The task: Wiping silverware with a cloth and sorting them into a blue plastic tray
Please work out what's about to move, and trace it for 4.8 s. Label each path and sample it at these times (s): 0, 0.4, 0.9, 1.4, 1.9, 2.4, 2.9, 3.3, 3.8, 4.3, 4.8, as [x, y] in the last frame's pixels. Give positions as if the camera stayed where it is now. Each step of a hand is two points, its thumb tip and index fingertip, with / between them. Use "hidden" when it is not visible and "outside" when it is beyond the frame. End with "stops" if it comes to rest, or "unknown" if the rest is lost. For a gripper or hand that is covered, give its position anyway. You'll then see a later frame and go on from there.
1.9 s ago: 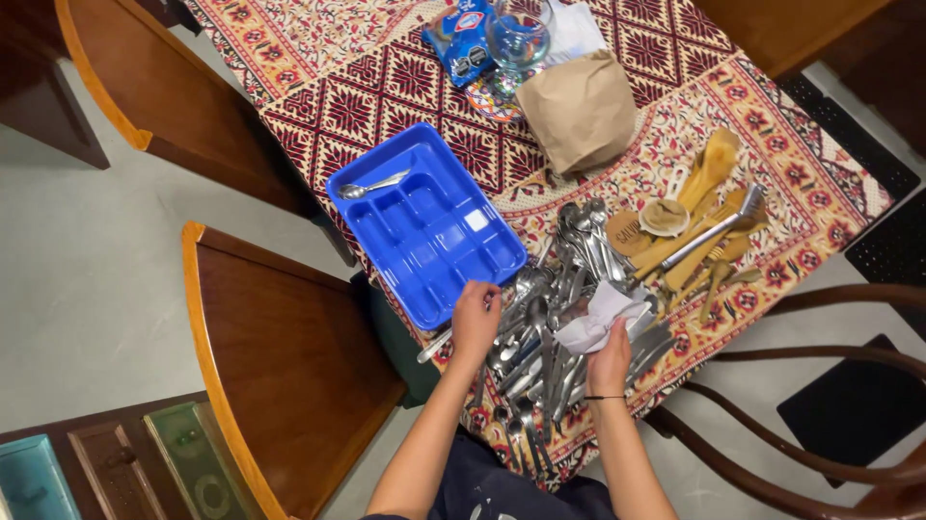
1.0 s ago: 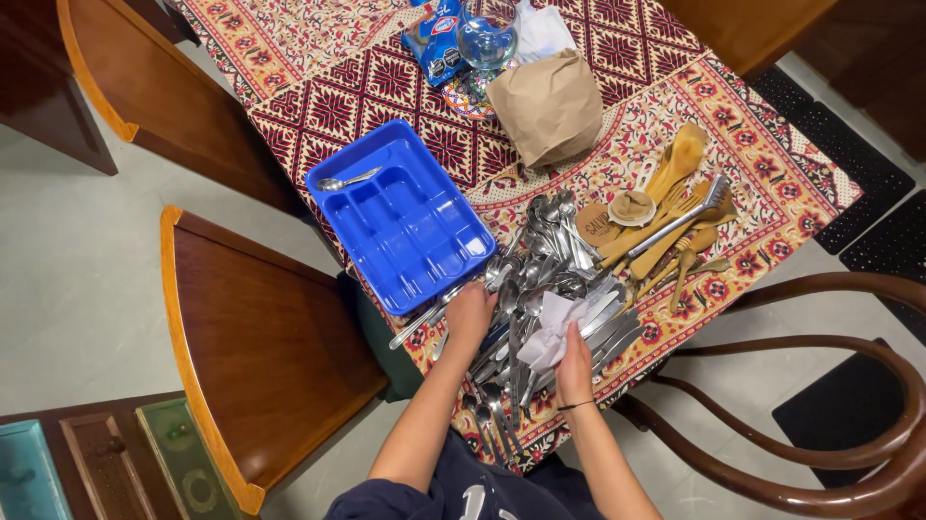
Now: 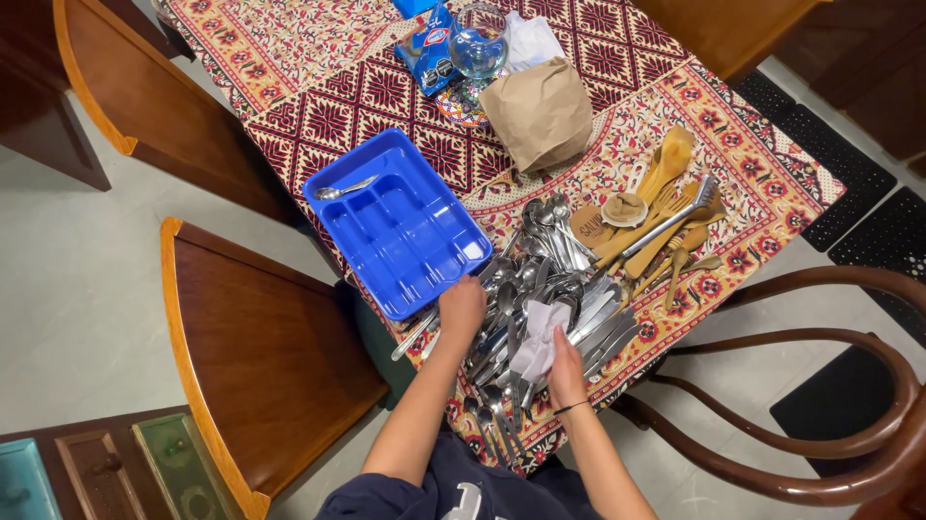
white cloth: [540, 338] [536, 327] [536, 300] [520, 282] [518, 281] [507, 287] [520, 292] [530, 291] [515, 292] [518, 299] [497, 305]
small metal spoon: hidden [472, 312] [492, 302] [511, 288] [505, 298] [500, 308] [494, 318] [481, 317] [492, 318] [469, 282] [478, 296]
left hand: [482, 290]/[476, 292] [482, 299]/[482, 307] [492, 294]/[501, 292] [506, 304]/[515, 306] [504, 311]/[506, 322] [496, 314]/[495, 326] [497, 320]/[494, 334] [475, 311]/[481, 329] [493, 321]/[493, 336] [465, 300]/[473, 311] [473, 300]/[474, 289]
right hand: [556, 324]/[543, 324] [560, 325]/[549, 320] [562, 295]/[548, 280] [538, 274]/[518, 264] [520, 281]/[522, 293] [498, 282]/[498, 297] [517, 290]/[523, 288] [534, 278]/[532, 293] [501, 288]/[511, 292] [517, 282]/[511, 290] [491, 292]/[483, 310]

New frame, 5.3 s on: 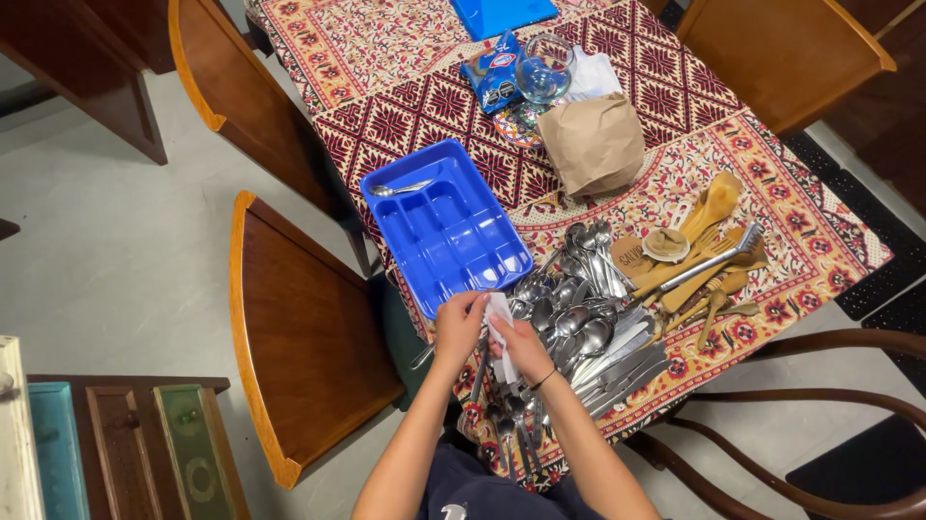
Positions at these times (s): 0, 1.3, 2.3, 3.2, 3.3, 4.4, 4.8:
white cloth: [499, 329] [505, 316] [486, 292] [495, 281] [496, 283] [590, 357] [568, 371]
small metal spoon: [488, 303] [455, 286] [388, 184] [403, 180] stops
left hand: [485, 295]/[491, 292] [423, 273]/[429, 277] [362, 209]/[348, 198] [379, 190]/[371, 184] [381, 192]/[374, 185] [486, 283]/[485, 279] [494, 305]/[493, 295]
right hand: [490, 314]/[487, 341] [494, 306]/[499, 331] [483, 282]/[480, 305] [492, 271]/[487, 288] [494, 272]/[488, 286] [592, 347]/[587, 345] [575, 358]/[572, 354]

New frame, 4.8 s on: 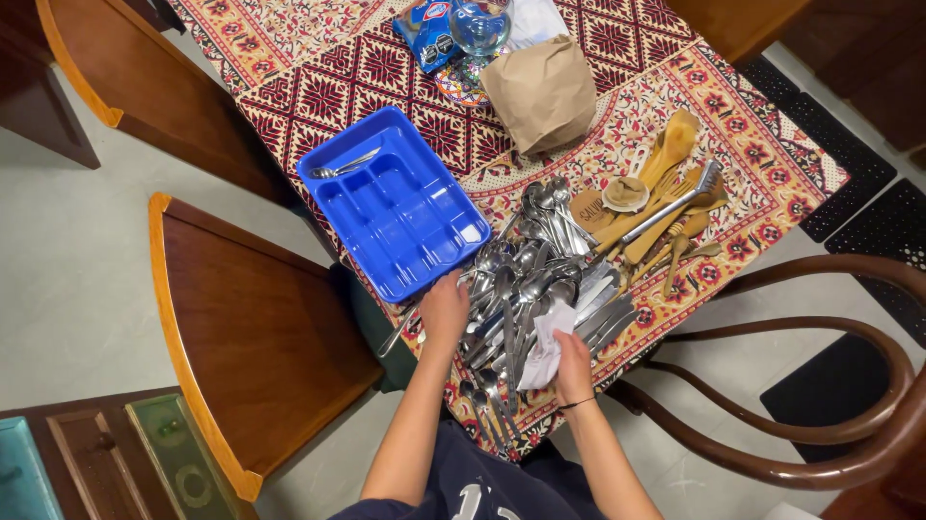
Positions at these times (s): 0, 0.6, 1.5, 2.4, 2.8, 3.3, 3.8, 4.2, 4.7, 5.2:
white cloth: [547, 344] [537, 347] [522, 344] [532, 316] [554, 316] [562, 294] [547, 299] [548, 296] [550, 301] [533, 297]
small metal spoon: hidden hidden [484, 269] [499, 297] [519, 292] [532, 300] [524, 300] [522, 304] [496, 297] [509, 293]
left hand: [463, 286]/[462, 275] [467, 281]/[462, 281] [481, 280]/[488, 268] [497, 303]/[504, 301] [513, 304]/[523, 302] [525, 310]/[534, 309] [526, 316]/[532, 314] [523, 318]/[522, 318] [504, 312]/[509, 310] [513, 311]/[518, 306]
right hand: [553, 330]/[550, 326] [543, 331]/[540, 325] [528, 324]/[525, 322] [543, 301]/[543, 301] [570, 301]/[554, 295] [582, 285]/[563, 270] [530, 288]/[525, 285] [542, 281]/[545, 292] [553, 287]/[578, 271] [537, 284]/[529, 283]

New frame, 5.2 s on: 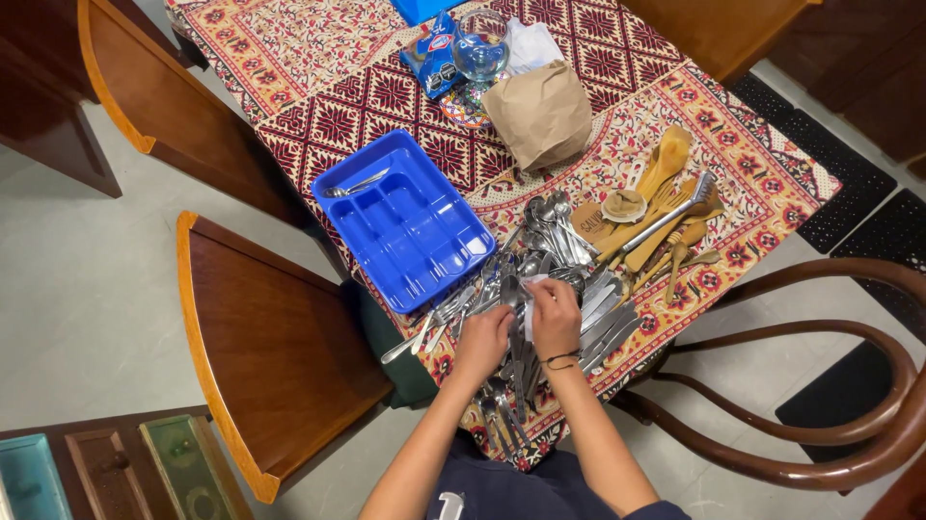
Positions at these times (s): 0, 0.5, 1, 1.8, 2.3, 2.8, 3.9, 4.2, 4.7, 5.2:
white cloth: [531, 303] [516, 316] [536, 314] [516, 305] [516, 295] [517, 281] [508, 318] [516, 314] [544, 287] [517, 288]
small metal spoon: [508, 299] [509, 303] [505, 292] [500, 285] [462, 276] [507, 282] [489, 322] [494, 323] [505, 309] [492, 289]
left hand: [511, 316]/[516, 312] [506, 314]/[510, 310] [499, 303]/[503, 297] [520, 309]/[514, 308] [486, 296]/[478, 294] [500, 301]/[504, 303] [486, 329]/[485, 338] [497, 328]/[502, 333] [507, 319]/[504, 323] [493, 290]/[501, 296]
right hand: [534, 291]/[526, 290] [523, 303]/[511, 302] [548, 296]/[541, 292] [528, 288]/[514, 281] [536, 291]/[537, 288] [553, 289]/[535, 282] [517, 317]/[519, 315] [522, 315]/[523, 305] [554, 293]/[555, 288] [515, 287]/[515, 290]

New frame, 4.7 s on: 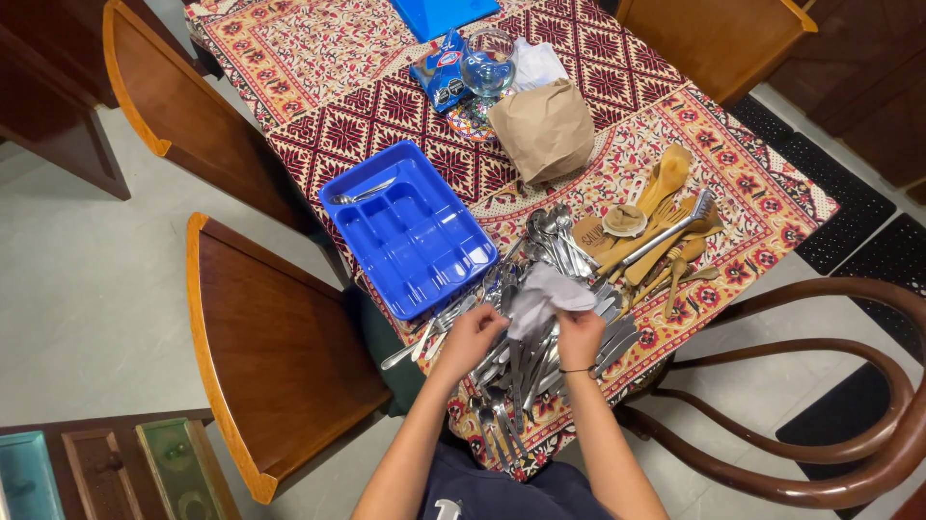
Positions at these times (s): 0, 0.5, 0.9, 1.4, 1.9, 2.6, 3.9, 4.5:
white cloth: [546, 298] [519, 298] [531, 303] [522, 305] [541, 296] [514, 311] [498, 335] [530, 318]
small metal spoon: [506, 318] [495, 298] [516, 306] [506, 302] [502, 302] [495, 301] [463, 287] [426, 269]
left hand: [509, 327]/[505, 331] [496, 299]/[503, 304] [517, 315]/[523, 322] [509, 323]/[517, 330] [518, 318]/[519, 321] [496, 308]/[503, 312] [437, 266]/[434, 269] [399, 275]/[403, 273]
right hand: [556, 304]/[557, 299] [517, 296]/[517, 299] [528, 279]/[514, 291] [534, 288]/[537, 310] [541, 292]/[546, 314] [517, 282]/[504, 294] [491, 319]/[496, 338] [529, 304]/[528, 317]

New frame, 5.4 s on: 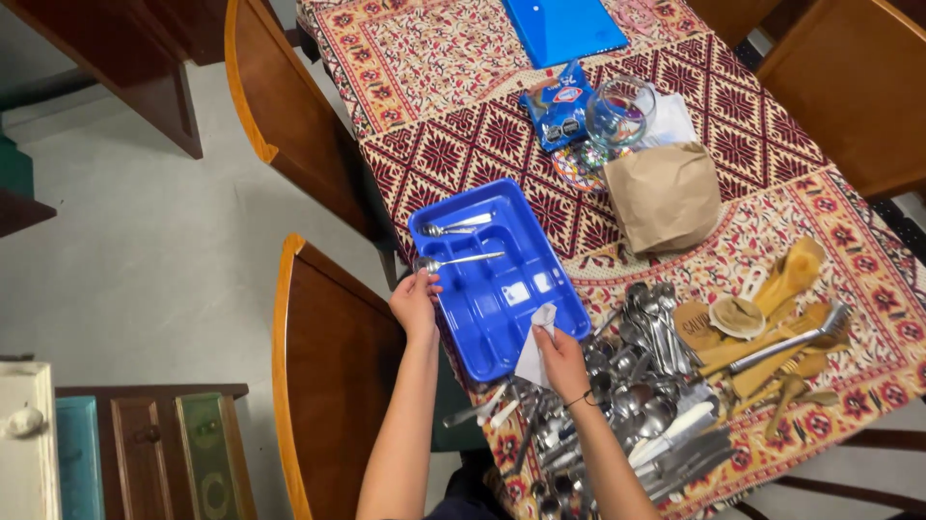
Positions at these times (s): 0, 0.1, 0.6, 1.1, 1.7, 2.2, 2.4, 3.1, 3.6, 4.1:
white cloth: [535, 347] [535, 334] [540, 316] [568, 329] [635, 406] [626, 440] [622, 446] [615, 447] [592, 432] [624, 374]
small metal spoon: [457, 260] [458, 246] [463, 219] stops
small metal spoon: hidden hidden hidden hidden hidden hidden hidden [562, 370] [555, 375] [623, 387]
left hand: [425, 270]/[429, 272] [422, 258]/[427, 260] [436, 221]/[440, 224] [449, 242]/[429, 233] [515, 332]/[519, 326] [569, 382]/[569, 369] [575, 391]/[572, 379] [563, 384]/[555, 382] [546, 381]/[548, 377] [606, 416]/[612, 414]
right hand: [536, 330]/[534, 347] [535, 316]/[532, 335] [541, 299]/[540, 317] [570, 309]/[563, 324] [651, 389]/[652, 379] [639, 420]/[631, 414] [631, 426]/[622, 418] [622, 423]/[614, 418] [607, 411]/[607, 404] [648, 380]/[650, 371]

